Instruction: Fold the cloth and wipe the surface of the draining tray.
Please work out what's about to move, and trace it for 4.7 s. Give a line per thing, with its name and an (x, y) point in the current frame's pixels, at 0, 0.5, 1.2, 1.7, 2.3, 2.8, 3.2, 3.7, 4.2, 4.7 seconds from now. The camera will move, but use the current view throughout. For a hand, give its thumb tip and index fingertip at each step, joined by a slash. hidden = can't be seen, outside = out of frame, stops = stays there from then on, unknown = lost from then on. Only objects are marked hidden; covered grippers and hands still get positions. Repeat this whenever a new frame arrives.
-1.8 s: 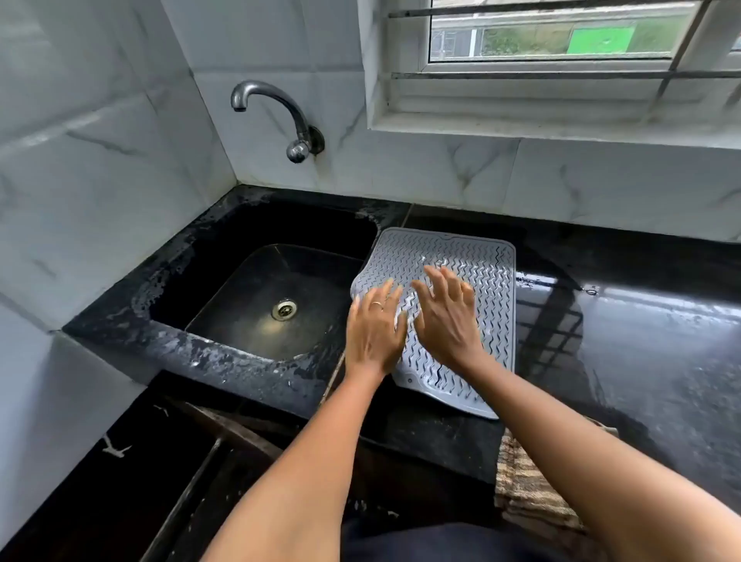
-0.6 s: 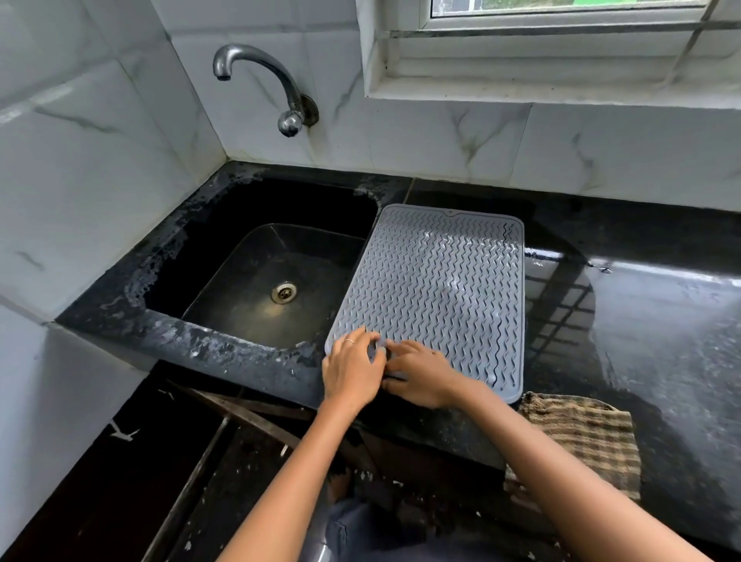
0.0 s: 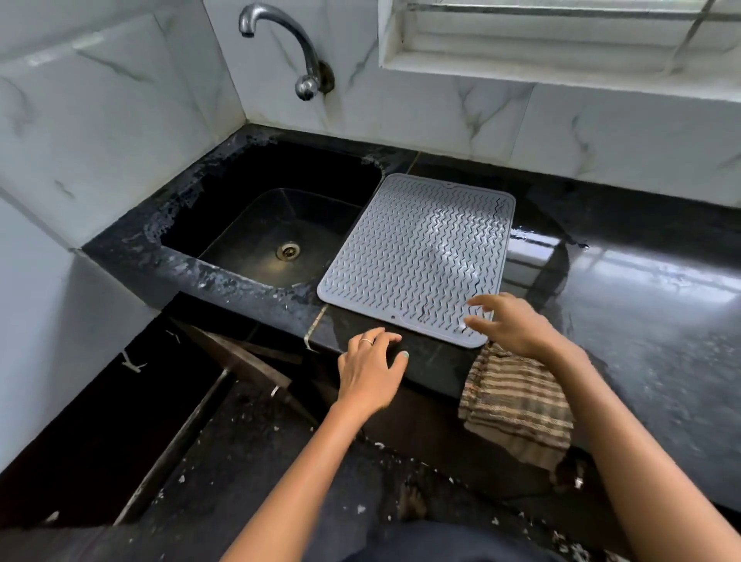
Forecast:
brown checkered cloth: (518, 401) (518, 415) (522, 454) (441, 423) (525, 488) (480, 367) (493, 262) (503, 169) (486, 196) (499, 172)
left hand: (403, 350)/(398, 333) (435, 446)/(429, 420) (469, 384)/(480, 385) (419, 367)/(392, 355) (520, 457)/(476, 371) (449, 297)/(479, 334) (477, 231)/(470, 275) (458, 213)/(450, 194) (453, 216)/(455, 194) (455, 216)/(456, 194)
right hand: (461, 317)/(466, 302) (524, 392)/(558, 377) (522, 339)/(495, 347) (480, 409)/(468, 347) (485, 392)/(470, 349) (458, 353)/(463, 304) (476, 269)/(467, 242) (492, 190)/(504, 170) (477, 221)/(475, 212) (492, 199)/(492, 183)

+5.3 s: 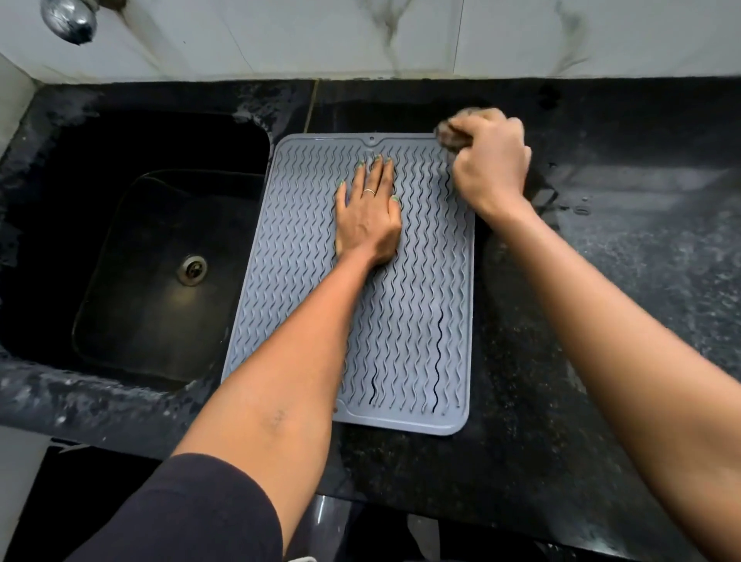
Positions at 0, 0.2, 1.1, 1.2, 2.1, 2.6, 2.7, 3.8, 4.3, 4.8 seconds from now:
brown checkered cloth: (455, 133) (435, 165) (448, 139) (447, 139) (427, 202) (430, 324) (435, 252) (392, 290) (376, 366) (383, 413)
left hand: (393, 197)/(385, 157) (393, 196)/(386, 157) (438, 162)/(443, 141) (438, 161)/(448, 136) (422, 182)/(431, 148) (420, 193)/(430, 179) (413, 216)/(424, 199) (367, 277)/(376, 239) (372, 283)/(377, 244) (361, 281)/(365, 243)
right hand: (475, 144)/(452, 121) (451, 182)/(435, 166) (455, 163)/(450, 128) (456, 168)/(456, 134) (454, 214)/(437, 195) (446, 316)/(425, 305) (457, 252)/(433, 232) (407, 292)/(390, 274) (383, 359)/(363, 355) (393, 412)/(376, 406)

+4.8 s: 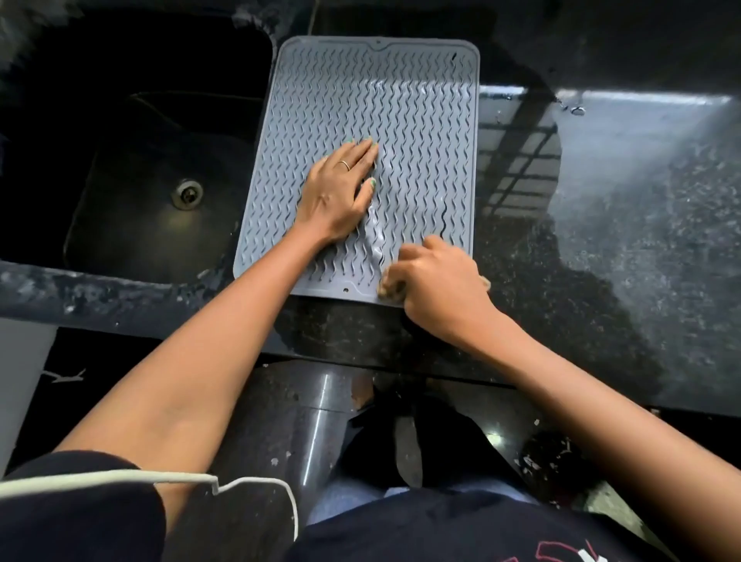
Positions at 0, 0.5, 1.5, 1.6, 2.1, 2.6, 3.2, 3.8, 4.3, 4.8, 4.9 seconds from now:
brown checkered cloth: (394, 287) (413, 65) (392, 71) (386, 98) (382, 108) (356, 218) (351, 294) (396, 104) (356, 62) (358, 47) (346, 48)
left hand: (370, 178)/(373, 143) (371, 81)/(373, 54) (366, 81)/(374, 54) (366, 79)/(376, 52) (360, 115)/(372, 84) (359, 124)/(369, 90) (355, 146)/(362, 111) (335, 81)/(331, 53) (332, 71)/(333, 41) stops
right hand: (403, 283)/(386, 284) (423, 47)/(402, 32) (406, 78)/(392, 65) (396, 97)/(385, 94) (393, 108)/(375, 95) (363, 203)/(349, 207) (371, 298)/(346, 286) (406, 95)/(379, 67) (359, 81)/(360, 56) (361, 44)/(349, 35) (354, 48)/(351, 35)

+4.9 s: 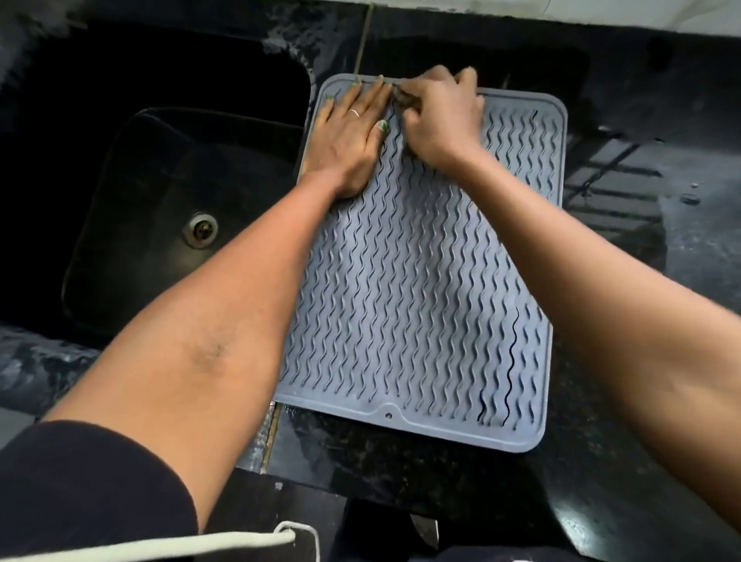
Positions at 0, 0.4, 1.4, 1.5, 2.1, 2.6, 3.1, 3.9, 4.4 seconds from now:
brown checkered cloth: (404, 97) (372, 269) (442, 186) (456, 127) (423, 221) (410, 148) (385, 173) (377, 220) (358, 374)
left hand: (380, 120)/(383, 80) (379, 120)/(385, 80) (380, 120)/(384, 80) (380, 119)/(384, 81) (379, 119)/(385, 78) (378, 119)/(384, 79) (367, 161)/(369, 117) (348, 206)/(350, 164) (352, 213)/(347, 170)
right hand: (415, 100)/(410, 80) (381, 262)/(364, 262) (450, 195)/(464, 168) (457, 130)/(469, 119) (378, 238)/(376, 226) (423, 164)/(405, 132) (378, 185)/(383, 161) (380, 225)/(389, 207) (340, 388)/(362, 371)

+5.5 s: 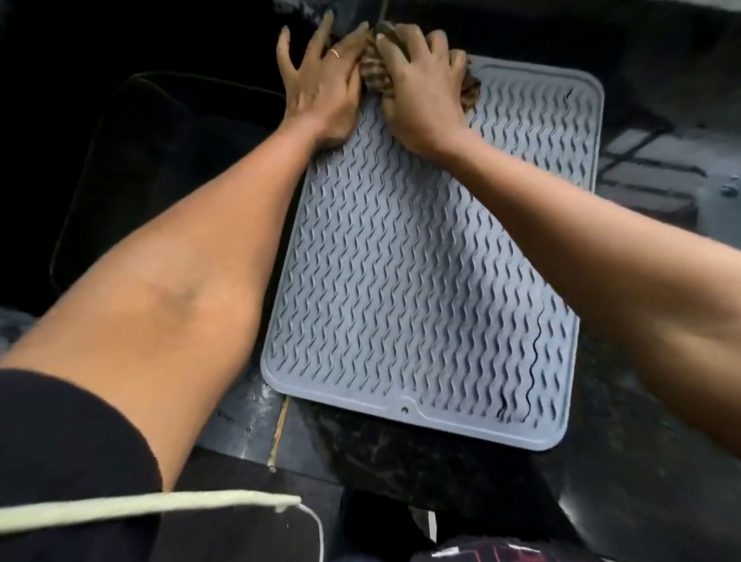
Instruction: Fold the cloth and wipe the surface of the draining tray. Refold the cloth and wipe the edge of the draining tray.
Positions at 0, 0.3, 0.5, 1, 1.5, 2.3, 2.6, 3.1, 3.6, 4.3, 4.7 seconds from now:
brown checkered cloth: (388, 67) (374, 148) (364, 189) (342, 139) (336, 119) (302, 302) (317, 212) (294, 357) (346, 435) (450, 344) (459, 328)
left hand: (351, 65)/(362, 30) (360, 63)/(370, 26) (366, 62)/(372, 30) (350, 40)/(343, 33) (348, 29)/(348, 15) (391, 105)/(367, 53) (387, 134)/(355, 99) (393, 194)/(352, 132) (389, 206)/(348, 148) (418, 288)/(448, 300) (398, 271)/(424, 287)
right hand: (400, 89)/(389, 37) (368, 157)/(362, 133) (367, 189)/(350, 176) (342, 141)/(338, 115) (337, 118)/(339, 97) (295, 300)/(298, 289) (334, 225)/(321, 179) (307, 362)/(277, 332) (342, 460)/(320, 448) (465, 305)/(445, 293) (569, 242)/(533, 257)

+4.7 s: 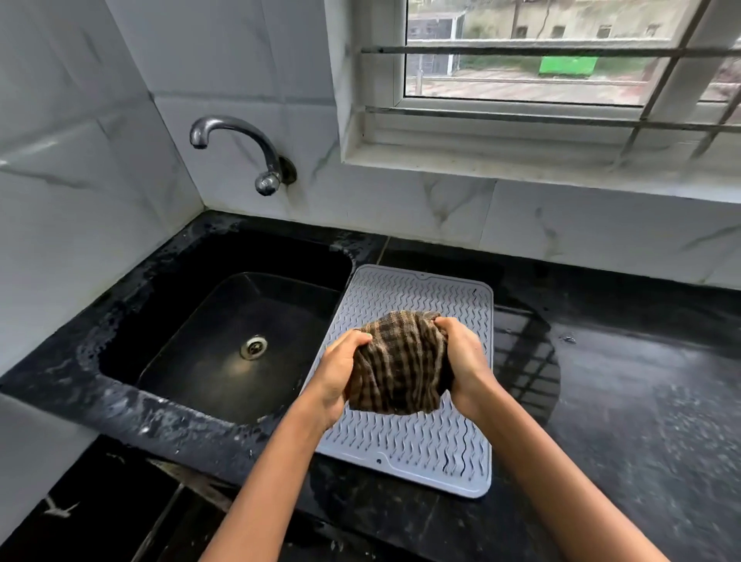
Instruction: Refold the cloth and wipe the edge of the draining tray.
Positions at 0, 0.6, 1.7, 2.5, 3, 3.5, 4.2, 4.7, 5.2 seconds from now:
brown checkered cloth: (397, 363) (411, 340) (440, 382) (402, 247) (388, 267) (467, 273) (503, 289) (486, 298) (487, 342)
left hand: (371, 335)/(382, 342) (370, 326)/(373, 318) (433, 359)/(438, 364) (399, 297)/(378, 278) (399, 298)/(377, 275) (414, 299)/(397, 273) (453, 321)/(444, 293) (473, 337)/(474, 312) (472, 335)/(477, 313)
right hand: (434, 322)/(423, 329) (428, 310)/(425, 304) (453, 321)/(452, 312) (406, 261)/(401, 227) (398, 271)/(375, 268) (467, 272)/(452, 270) (506, 292)/(491, 287) (484, 308)/(484, 291) (487, 336)/(490, 332)

